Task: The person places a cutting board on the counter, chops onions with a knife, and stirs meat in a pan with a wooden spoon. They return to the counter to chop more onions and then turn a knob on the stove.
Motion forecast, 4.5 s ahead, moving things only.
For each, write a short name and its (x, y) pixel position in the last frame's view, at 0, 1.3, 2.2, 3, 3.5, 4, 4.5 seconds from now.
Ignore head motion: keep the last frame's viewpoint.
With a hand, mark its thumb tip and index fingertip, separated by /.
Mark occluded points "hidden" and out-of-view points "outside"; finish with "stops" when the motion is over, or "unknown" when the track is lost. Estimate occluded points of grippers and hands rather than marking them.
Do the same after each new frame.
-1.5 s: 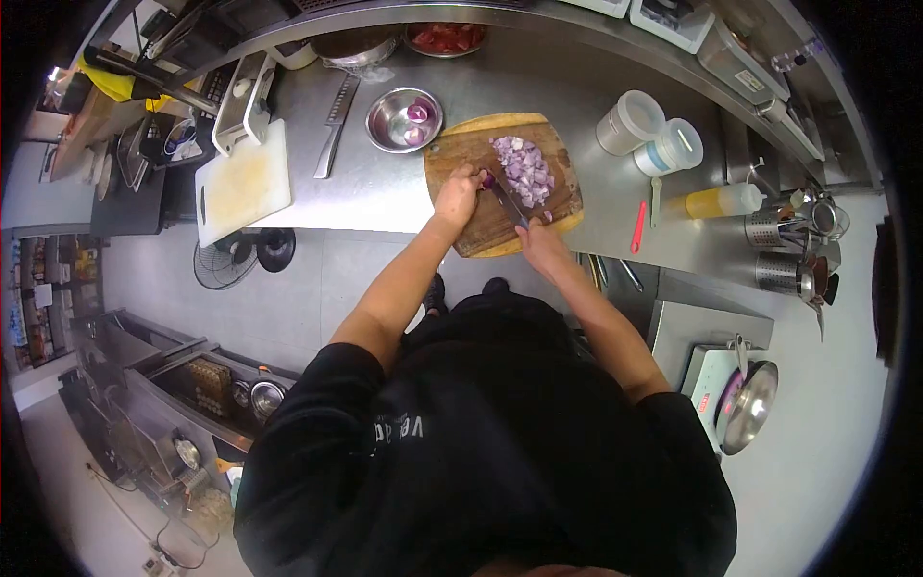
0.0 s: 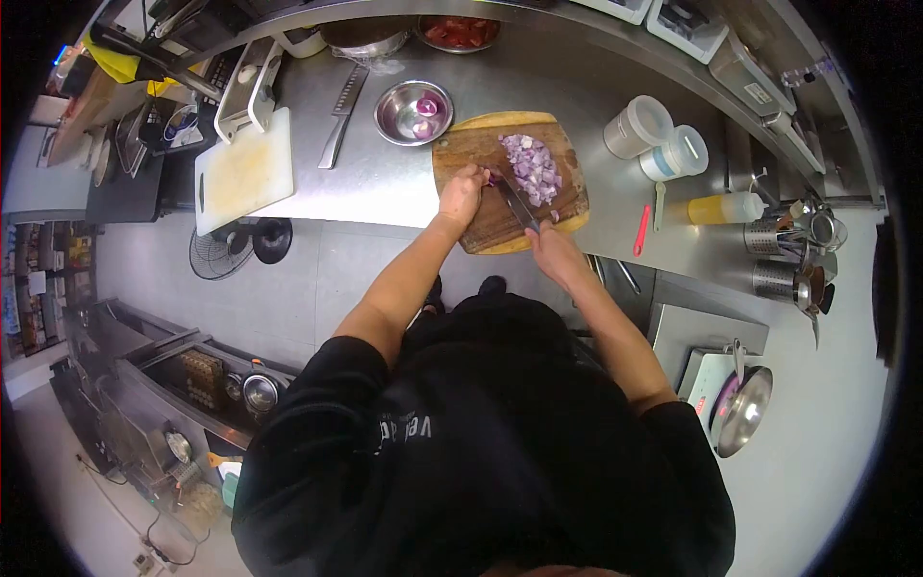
kitchen knife with dark handle: (518, 206) (510, 207) (512, 209) (518, 191) (521, 180) (516, 181) (510, 182)
left hand: (487, 174)/(487, 175) (484, 175)/(483, 175) (484, 177)/(481, 176) (501, 183)/(505, 165) stops

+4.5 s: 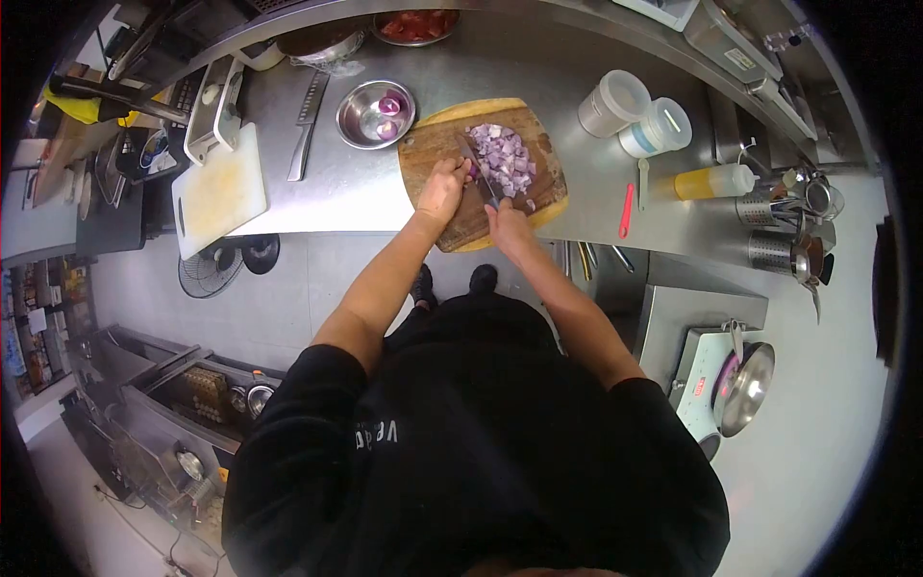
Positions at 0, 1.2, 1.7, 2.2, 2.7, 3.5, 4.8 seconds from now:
kitchen knife with dark handle: (480, 175) (493, 188) (491, 183) (488, 177) (477, 179) (483, 181) (523, 155)
left hand: (467, 171)/(469, 162) (467, 171)/(470, 159) (466, 171)/(468, 158) (465, 168)/(467, 159) (462, 170)/(462, 168) (462, 170)/(461, 169) (532, 229)/(544, 207)
right hand: (491, 203)/(505, 208) (501, 204)/(516, 211) (498, 203)/(511, 213) (497, 201)/(508, 209) (487, 201)/(499, 211) (494, 203)/(510, 209) (547, 175)/(564, 170)

